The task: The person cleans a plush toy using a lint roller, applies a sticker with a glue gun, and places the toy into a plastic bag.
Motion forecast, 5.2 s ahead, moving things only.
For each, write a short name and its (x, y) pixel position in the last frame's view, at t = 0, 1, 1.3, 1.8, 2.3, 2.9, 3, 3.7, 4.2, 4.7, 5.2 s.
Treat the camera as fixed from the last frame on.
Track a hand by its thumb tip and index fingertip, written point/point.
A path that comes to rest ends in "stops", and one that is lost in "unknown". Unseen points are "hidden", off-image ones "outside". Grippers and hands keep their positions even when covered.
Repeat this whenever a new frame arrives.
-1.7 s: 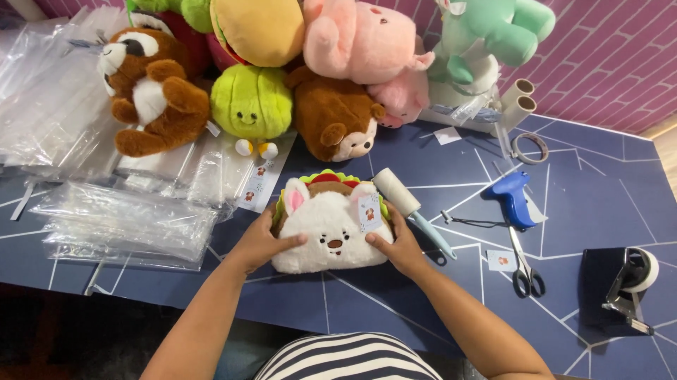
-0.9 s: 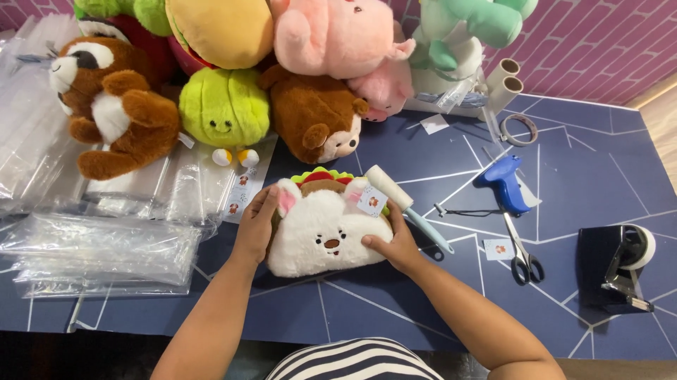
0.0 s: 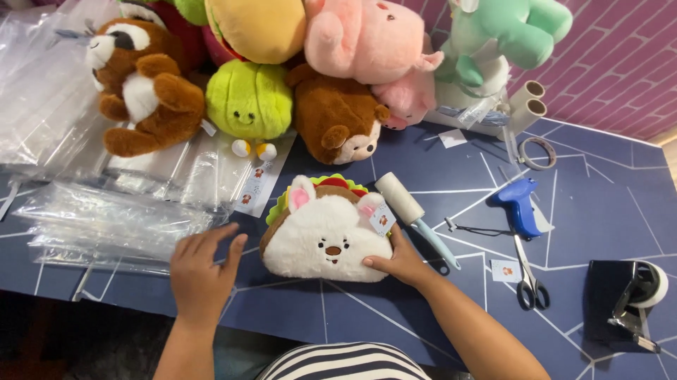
white taco-shaped plush toy: (327, 231) (331, 230) (352, 226) (379, 212) (371, 220) (371, 220) (371, 220) (371, 220) (371, 220) (371, 220) (369, 238)
clear plastic bag: (118, 220) (90, 214) (148, 228) (223, 292) (264, 297) (290, 275) (300, 260) (297, 239) (302, 236) (272, 279) (205, 245)
left hand: (246, 239)/(236, 231) (141, 238)/(126, 238) (145, 263)/(116, 278) (101, 294)/(76, 291) (206, 251)/(195, 264) (204, 279)/(201, 287) (218, 292)/(214, 250) (147, 248)/(129, 225) (144, 273)/(138, 275) (183, 297)/(190, 262) (166, 293)/(169, 272)
right hand: (366, 260)/(376, 218) (371, 252)/(383, 208) (392, 238)/(405, 190) (421, 221)/(434, 182) (300, 335)/(301, 308) (392, 200)/(391, 191) (393, 190)/(387, 187) (401, 184)/(404, 177) (423, 174)/(429, 166) (387, 194)/(366, 185) (362, 231)/(379, 170)

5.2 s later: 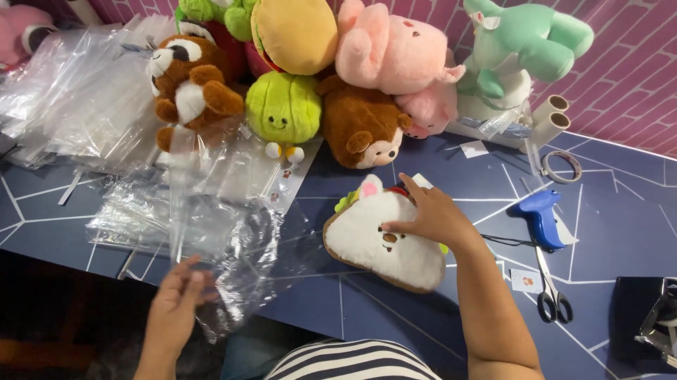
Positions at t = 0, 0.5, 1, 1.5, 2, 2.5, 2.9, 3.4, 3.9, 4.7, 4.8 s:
white taco-shaped plush toy: (387, 234) (388, 257) (400, 287) (412, 275) (395, 249) (403, 213) (382, 236) (358, 281) (356, 289) (353, 292) (352, 295)
clear plastic bag: (235, 237) (241, 259) (249, 251) (253, 257) (267, 250) (275, 254) (256, 249) (233, 253) (262, 256) (252, 250) (253, 252)
left hand: (200, 276)/(202, 259) (293, 328)/(279, 297) (295, 279)/(299, 277) (325, 253)/(344, 236) (347, 264)/(355, 233) (347, 274)/(350, 229) (346, 251)/(338, 214) (335, 260)/(337, 235) (340, 278)/(347, 253) (322, 263)/(327, 244) (322, 265)/(328, 244)
right hand: (380, 229)/(399, 175) (395, 255)/(402, 213) (425, 288)/(424, 239) (437, 255)/(436, 213) (420, 230)/(422, 202) (429, 220)/(436, 205) (389, 253)/(423, 214) (423, 226)/(399, 245) (359, 236)/(353, 230) (360, 258)/(354, 238) (359, 261)/(348, 243)

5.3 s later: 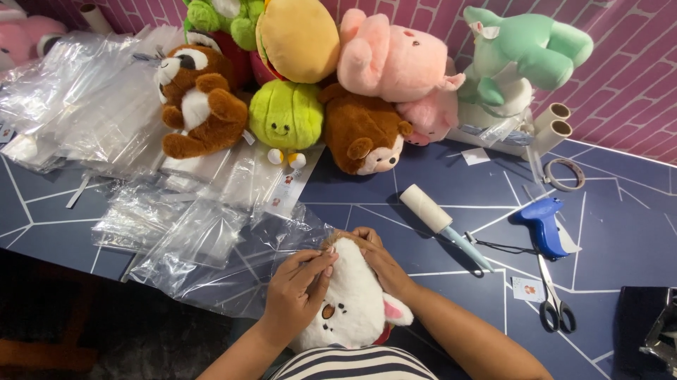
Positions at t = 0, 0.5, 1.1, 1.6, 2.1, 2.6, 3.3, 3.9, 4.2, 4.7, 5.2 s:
white taco-shaped plush toy: (347, 296) (348, 295) (346, 295) (321, 305) (348, 281) (335, 275) (328, 268) (330, 248) (332, 250) (348, 252) (342, 250)
clear plastic bag: (238, 256) (259, 251) (265, 249) (279, 262) (322, 228) (314, 228) (313, 231) (313, 239) (317, 243) (316, 259) (310, 257)
left hand: (327, 269)/(333, 254) (335, 273)/(340, 257) (330, 308)/(329, 299) (261, 322)/(255, 310) (299, 288)/(300, 270) (286, 287)/(296, 272) (309, 305)/(322, 300) (291, 309)/(286, 275) (319, 301)/(331, 294) (346, 316)/(344, 282) (337, 293)/(333, 244)
right hand: (365, 247)/(341, 231) (354, 250)/(348, 239) (359, 247)/(356, 248) (354, 252)/(357, 252) (393, 234)/(388, 223) (385, 253)/(377, 233) (374, 291)/(377, 236) (366, 270)/(393, 212) (368, 262)/(381, 216) (404, 239)/(416, 217) (382, 265)/(396, 221)

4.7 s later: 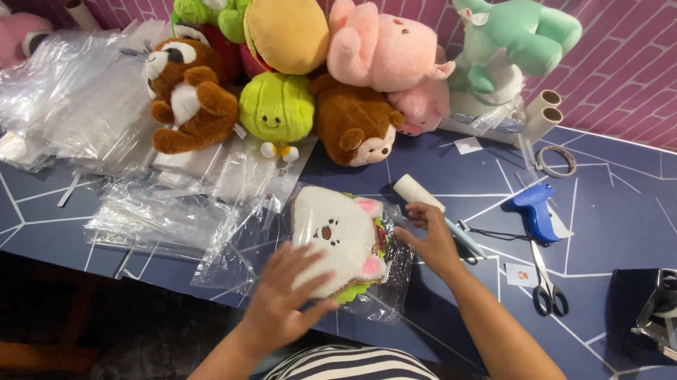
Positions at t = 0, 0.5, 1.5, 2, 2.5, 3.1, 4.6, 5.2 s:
white taco-shaped plush toy: (338, 243) (335, 242) (319, 266) (335, 228) (340, 218) (347, 212) (324, 246) (348, 245)
clear plastic bag: (307, 251) (303, 250) (292, 272) (327, 214) (345, 214) (361, 206) (378, 241) (359, 207)
left hand: (339, 306)/(334, 273) (330, 285)/(325, 236) (301, 347)/(275, 367) (301, 265)/(283, 230) (291, 262)/(271, 218) (327, 307)/(331, 271) (378, 208)/(353, 212) (283, 204)/(295, 220)
right hand: (397, 230)/(408, 208) (375, 256)/(389, 212) (354, 278)/(339, 275) (350, 278)/(335, 258) (354, 267)/(344, 250) (362, 260)/(358, 244) (399, 277)/(386, 235) (401, 242)/(429, 178)

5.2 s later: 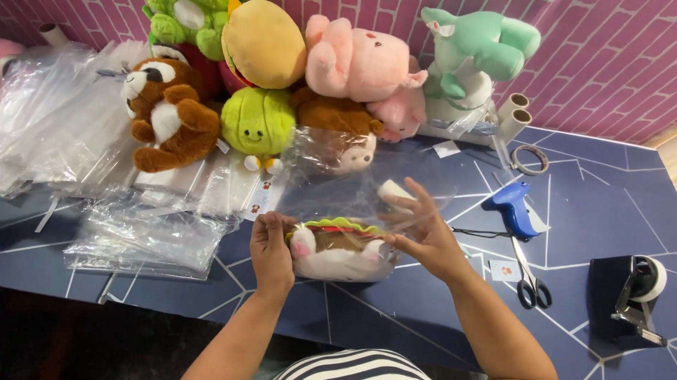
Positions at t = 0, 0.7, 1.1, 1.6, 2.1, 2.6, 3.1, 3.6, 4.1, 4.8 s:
white taco-shaped plush toy: (336, 250) (352, 251) (350, 250) (341, 249) (340, 238) (318, 211) (318, 239) (318, 239) (327, 218) (328, 215)
clear plastic bag: (344, 211) (361, 209) (357, 210) (347, 211) (344, 200) (334, 230) (326, 276) (327, 277) (333, 254) (336, 254)
left hand: (269, 213)/(282, 229) (320, 266)/(309, 225) (315, 258)/(308, 225) (303, 222)/(297, 202) (273, 170)/(281, 160) (265, 249)/(269, 252) (291, 369)/(282, 341) (287, 336)/(305, 328) (286, 311)/(300, 295) (277, 315)/(314, 312)
right hand: (387, 243)/(409, 179) (496, 187)/(499, 136) (434, 207)/(442, 188) (421, 204)/(427, 174) (440, 176)/(434, 172) (423, 239)/(437, 240) (407, 329)/(398, 318) (397, 297)/(368, 310) (396, 288)/(371, 284) (392, 246)/(392, 233)

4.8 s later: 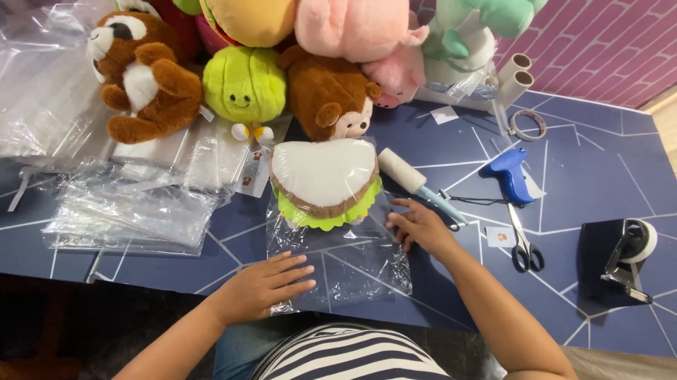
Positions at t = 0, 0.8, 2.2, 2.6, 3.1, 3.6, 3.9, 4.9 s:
clear plastic bag: (333, 225) (331, 223) (331, 208) (331, 208) (330, 208) (331, 207) (331, 207) (331, 201)
left hand: (276, 287)/(313, 284) (285, 305)/(315, 291) (284, 269)/(278, 265) (283, 261)/(273, 257) (281, 265)/(289, 260) (278, 270)/(283, 265) (285, 278)/(281, 268) (278, 257)/(273, 269)
right hand: (391, 215)/(390, 203) (409, 260)/(383, 266) (399, 247)/(411, 246) (395, 243)/(406, 246) (398, 241)/(388, 238) (392, 255)/(388, 250) (390, 255)/(390, 250) (390, 243)/(399, 249)

